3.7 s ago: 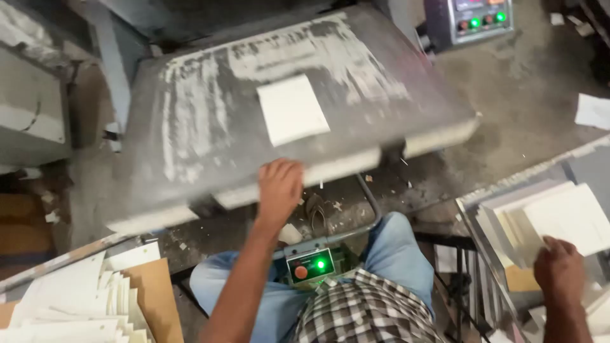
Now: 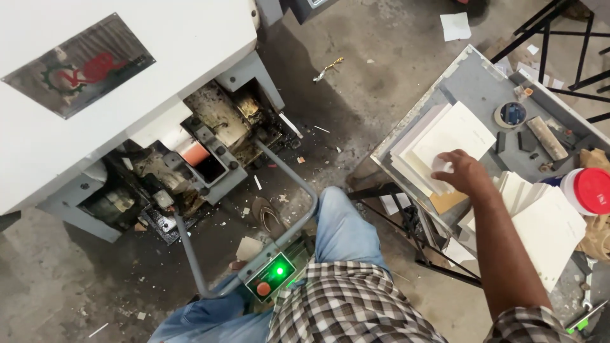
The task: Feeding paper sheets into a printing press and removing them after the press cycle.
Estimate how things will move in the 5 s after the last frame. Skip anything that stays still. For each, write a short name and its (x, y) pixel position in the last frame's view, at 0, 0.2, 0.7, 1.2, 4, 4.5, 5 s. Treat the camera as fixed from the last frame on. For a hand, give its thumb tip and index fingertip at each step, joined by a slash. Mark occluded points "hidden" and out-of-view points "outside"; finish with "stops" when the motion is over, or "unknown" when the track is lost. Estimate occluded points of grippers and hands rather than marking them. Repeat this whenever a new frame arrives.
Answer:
cream paper sheet: (456, 141) (457, 140) (474, 133) (464, 103) hidden hidden hidden
left hand: (172, 329)/(159, 323) (178, 325)/(164, 318) (202, 252)/(197, 238) (237, 200)/(227, 186) unknown
right hand: (433, 176)/(442, 157) (436, 176)/(442, 158) (461, 167)/(457, 158) (468, 128)/(464, 129) (289, 166)/(289, 155) (428, 174)/(442, 153) (440, 178)/(446, 159)

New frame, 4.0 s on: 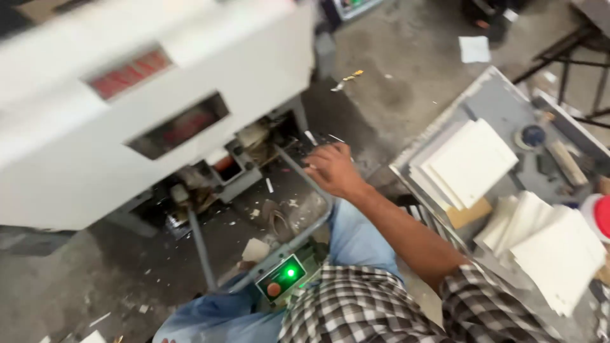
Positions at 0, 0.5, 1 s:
right hand: (310, 172)/(310, 162) (441, 192)/(456, 173) (452, 197)/(459, 179)

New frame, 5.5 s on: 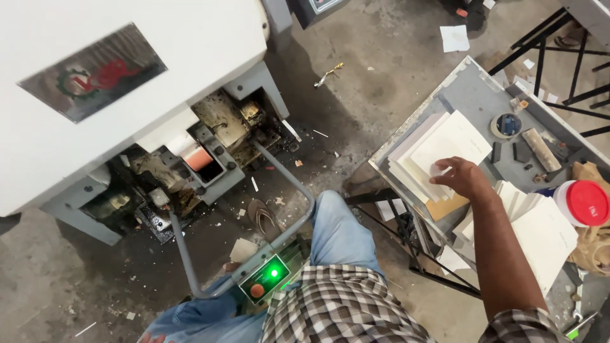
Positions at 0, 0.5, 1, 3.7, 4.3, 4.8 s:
cream paper sheet: hidden (139, 104) (208, 167) hidden hidden hidden
cream paper sheet: (452, 149) (461, 140) (465, 129) hidden hidden hidden
cream paper sheet: hidden hidden (444, 151) (444, 151) (454, 142) (459, 142)
right hand: (432, 181)/(439, 165) (449, 174)/(455, 160) (452, 153)/(450, 152) (299, 159)/(298, 151) (430, 180)/(439, 160) (443, 176)/(442, 163)

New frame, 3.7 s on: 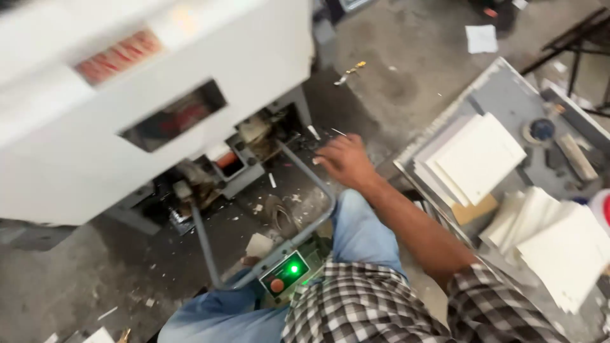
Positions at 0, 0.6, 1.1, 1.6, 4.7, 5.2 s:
cream paper sheet: (481, 157) (479, 154) (483, 154) (492, 136) hidden hidden
right hand: (322, 161)/(322, 153) (450, 190)/(460, 172) (463, 188)/(463, 175) (491, 162)/(488, 162) (404, 165)/(407, 162) (454, 187)/(460, 173)

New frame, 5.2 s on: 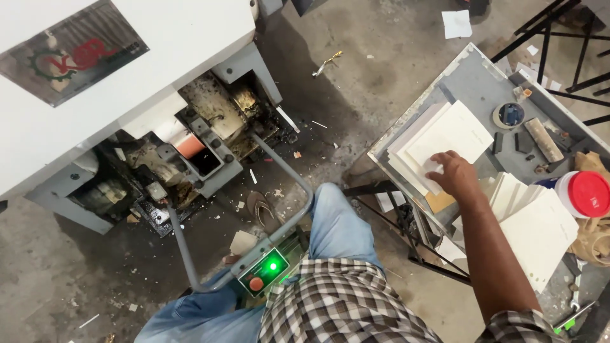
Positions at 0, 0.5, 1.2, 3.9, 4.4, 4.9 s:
cream paper sheet: (451, 139) (453, 141) (474, 106) hidden hidden hidden
right hand: (427, 176)/(433, 161) (434, 175)/(437, 162) (465, 141)/(463, 145) (306, 161)/(307, 155) (426, 173)/(438, 158) (436, 175)/(437, 162)

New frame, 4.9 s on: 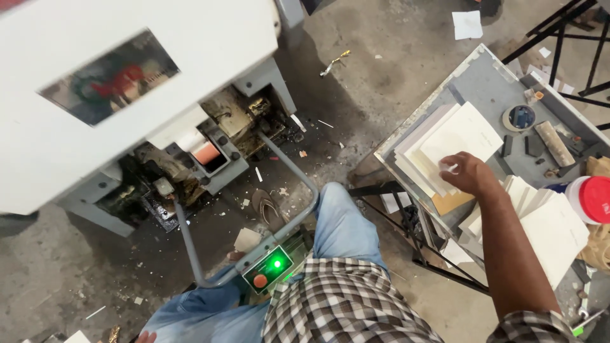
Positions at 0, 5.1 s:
cream paper sheet: (461, 140) (177, 123)
left hand: (159, 326)/(153, 317) (181, 300)/(176, 291)
right hand: (446, 178)/(448, 164) (457, 151)/(473, 128)

